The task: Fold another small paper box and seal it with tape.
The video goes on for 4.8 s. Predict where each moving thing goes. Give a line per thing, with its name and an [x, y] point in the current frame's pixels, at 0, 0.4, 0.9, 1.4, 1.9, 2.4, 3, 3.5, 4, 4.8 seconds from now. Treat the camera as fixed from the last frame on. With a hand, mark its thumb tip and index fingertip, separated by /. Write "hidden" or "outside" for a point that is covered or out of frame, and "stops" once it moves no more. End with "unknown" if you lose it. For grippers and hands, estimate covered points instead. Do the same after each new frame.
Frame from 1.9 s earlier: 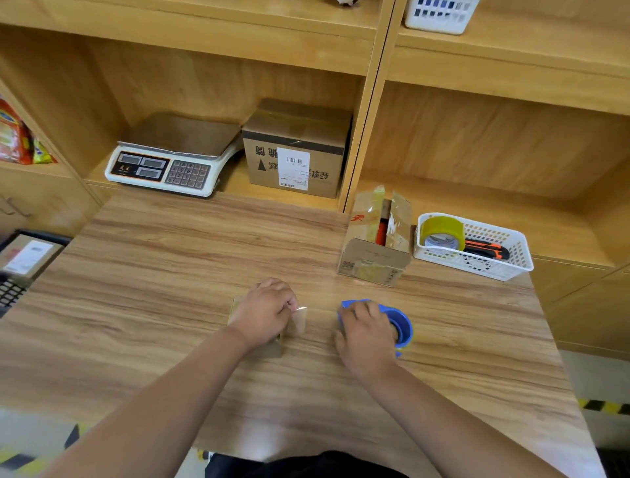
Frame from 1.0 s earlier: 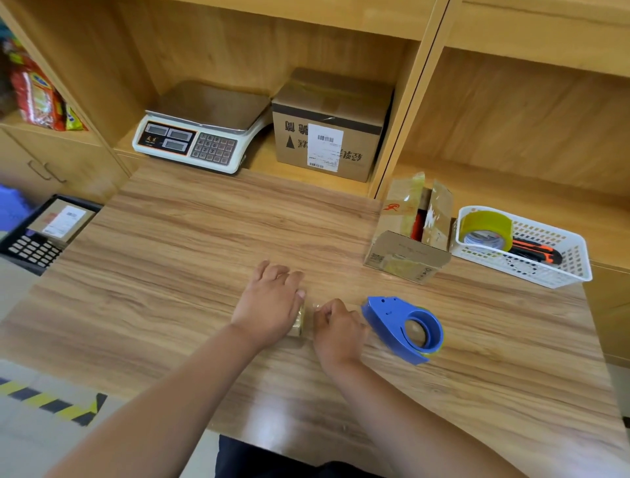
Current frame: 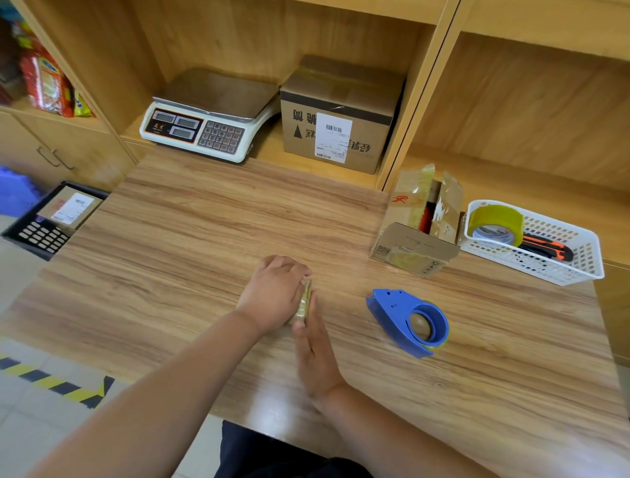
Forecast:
small taped cardboard box: [287, 301] [287, 301] [287, 299] [282, 297] [282, 296] [276, 297] [274, 297] [279, 293] [271, 299] [270, 297]
left hand: [302, 276]/[309, 267] [301, 277]/[307, 271] [291, 276]/[295, 259] [293, 297]/[293, 270] [281, 273]/[291, 276] [275, 297]/[287, 263] [269, 274]/[279, 272] [263, 268]/[277, 269] [259, 286]/[260, 268] [279, 288]/[294, 268]
right hand: [293, 315]/[310, 290] [298, 315]/[311, 293] [289, 307]/[299, 273] [295, 281]/[300, 283] [272, 299]/[291, 280] [286, 283]/[292, 288] [285, 281]/[291, 280] [276, 278]/[305, 290] [293, 274]/[304, 266] [287, 284]/[289, 280]

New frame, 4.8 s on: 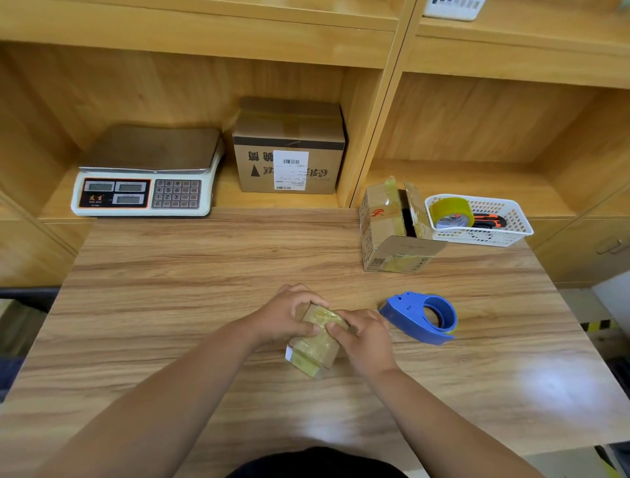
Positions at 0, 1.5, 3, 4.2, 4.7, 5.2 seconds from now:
small taped cardboard box: [316, 341] [316, 343] [312, 336] [307, 336] stops
left hand: [321, 329]/[332, 305] [320, 300]/[323, 309] [299, 353]/[281, 300] [314, 312]/[312, 297] [294, 292]/[305, 296] [296, 292]/[304, 301]
right hand: [326, 322]/[325, 317] [312, 330]/[324, 318] [302, 372]/[344, 305] [315, 301]/[326, 305] [297, 328]/[306, 299] [307, 302]/[313, 307]

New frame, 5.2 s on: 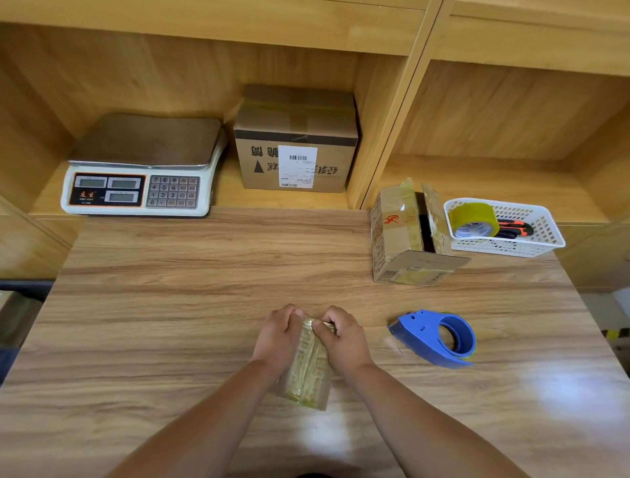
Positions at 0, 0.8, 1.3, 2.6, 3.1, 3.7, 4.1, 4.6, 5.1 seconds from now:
small taped cardboard box: [308, 365] [298, 364] [302, 343] [299, 342] [296, 344] [316, 345] [326, 346] stops
left hand: [299, 311]/[307, 321] [287, 310]/[289, 317] [295, 334]/[259, 311] [263, 327]/[258, 322] [253, 334]/[250, 320] [289, 317]/[292, 298] [325, 340]/[312, 291] [334, 368]/[323, 313] [326, 350]/[324, 319]
right hand: [310, 322]/[317, 330] [319, 313]/[329, 333] [302, 328]/[331, 331] [305, 333]/[336, 318] [326, 329]/[331, 313] [298, 355]/[292, 347] [325, 368]/[335, 301] [325, 357]/[330, 315] [321, 342]/[335, 321]

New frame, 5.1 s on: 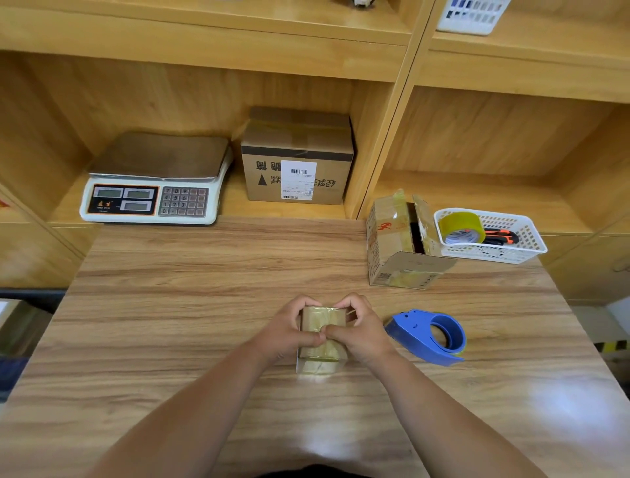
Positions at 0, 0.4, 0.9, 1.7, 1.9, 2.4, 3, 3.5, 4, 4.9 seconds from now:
small taped cardboard box: [322, 338] [322, 344] [320, 345] [316, 343] [317, 345] [317, 348] [318, 351] [318, 356] [317, 359] [313, 351]
left hand: [325, 340]/[322, 312] [326, 340]/[325, 315] [317, 309]/[318, 318] [310, 302]/[311, 318] [310, 304]/[310, 321] [310, 306]/[315, 318] [304, 310]/[309, 319] [310, 334]/[308, 329] [317, 385]/[304, 312] [314, 341]/[322, 308]
right hand: [320, 333]/[332, 313] [325, 311]/[344, 320] [323, 350]/[326, 310] [328, 303]/[336, 321] [329, 304]/[334, 321] [307, 360]/[321, 315] [333, 325]/[348, 312] [325, 357]/[339, 327] [309, 391]/[349, 321] [313, 345]/[327, 321]

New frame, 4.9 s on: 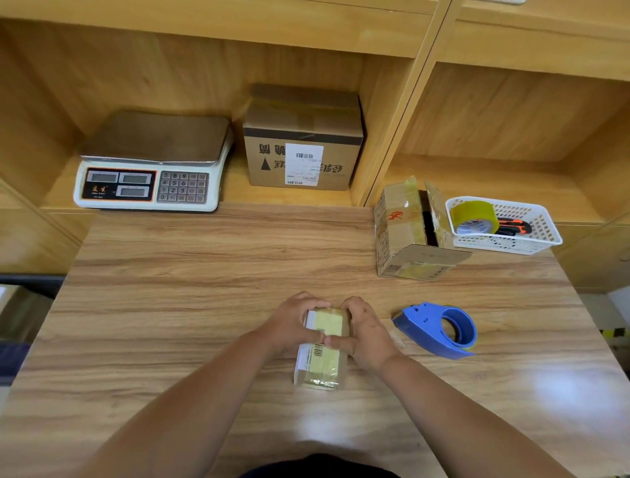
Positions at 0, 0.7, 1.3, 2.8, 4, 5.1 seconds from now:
small taped cardboard box: [322, 347] [319, 349] [317, 349] [319, 349] [321, 347] [326, 335]
left hand: [323, 337]/[331, 303] [314, 311]/[328, 298] [310, 309]/[320, 295] [317, 308]/[324, 302] [323, 306]/[326, 313] [317, 311]/[314, 294]
right hand: [322, 341]/[336, 315] [316, 335]/[328, 318] [325, 313]/[330, 319] [318, 300]/[331, 316] [336, 305]/[330, 318] [346, 301]/[339, 281]

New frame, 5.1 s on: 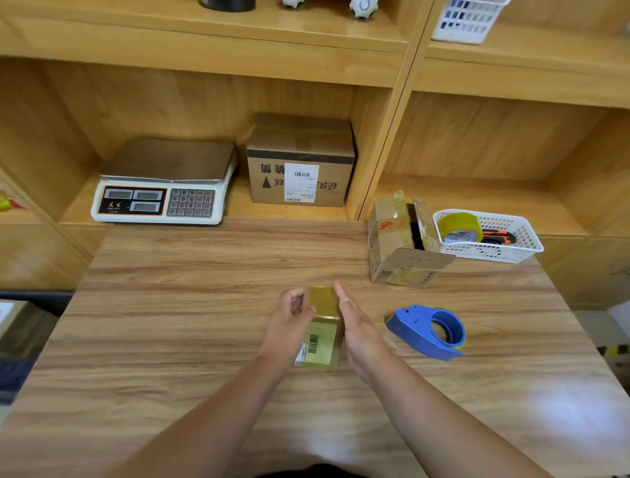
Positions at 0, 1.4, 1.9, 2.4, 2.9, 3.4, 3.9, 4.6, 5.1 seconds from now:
small taped cardboard box: [320, 328] [318, 327] [316, 326] [317, 328] [315, 327] [317, 327] [324, 331] [319, 341] [306, 375]
left hand: [312, 307]/[309, 291] [324, 332]/[318, 295] [321, 307]/[319, 295] [312, 294]/[318, 296] [311, 295]/[316, 298] [310, 294]/[317, 298] [288, 311]/[295, 320] [314, 352]/[287, 338] [291, 397]/[280, 388]
right hand: [338, 296]/[332, 279] [320, 334]/[328, 299] [319, 311]/[332, 302] [330, 297]/[333, 303] [320, 296]/[330, 306] [312, 305]/[320, 295] [327, 334]/[343, 304] [349, 340]/[352, 324] [327, 375]/[329, 376]

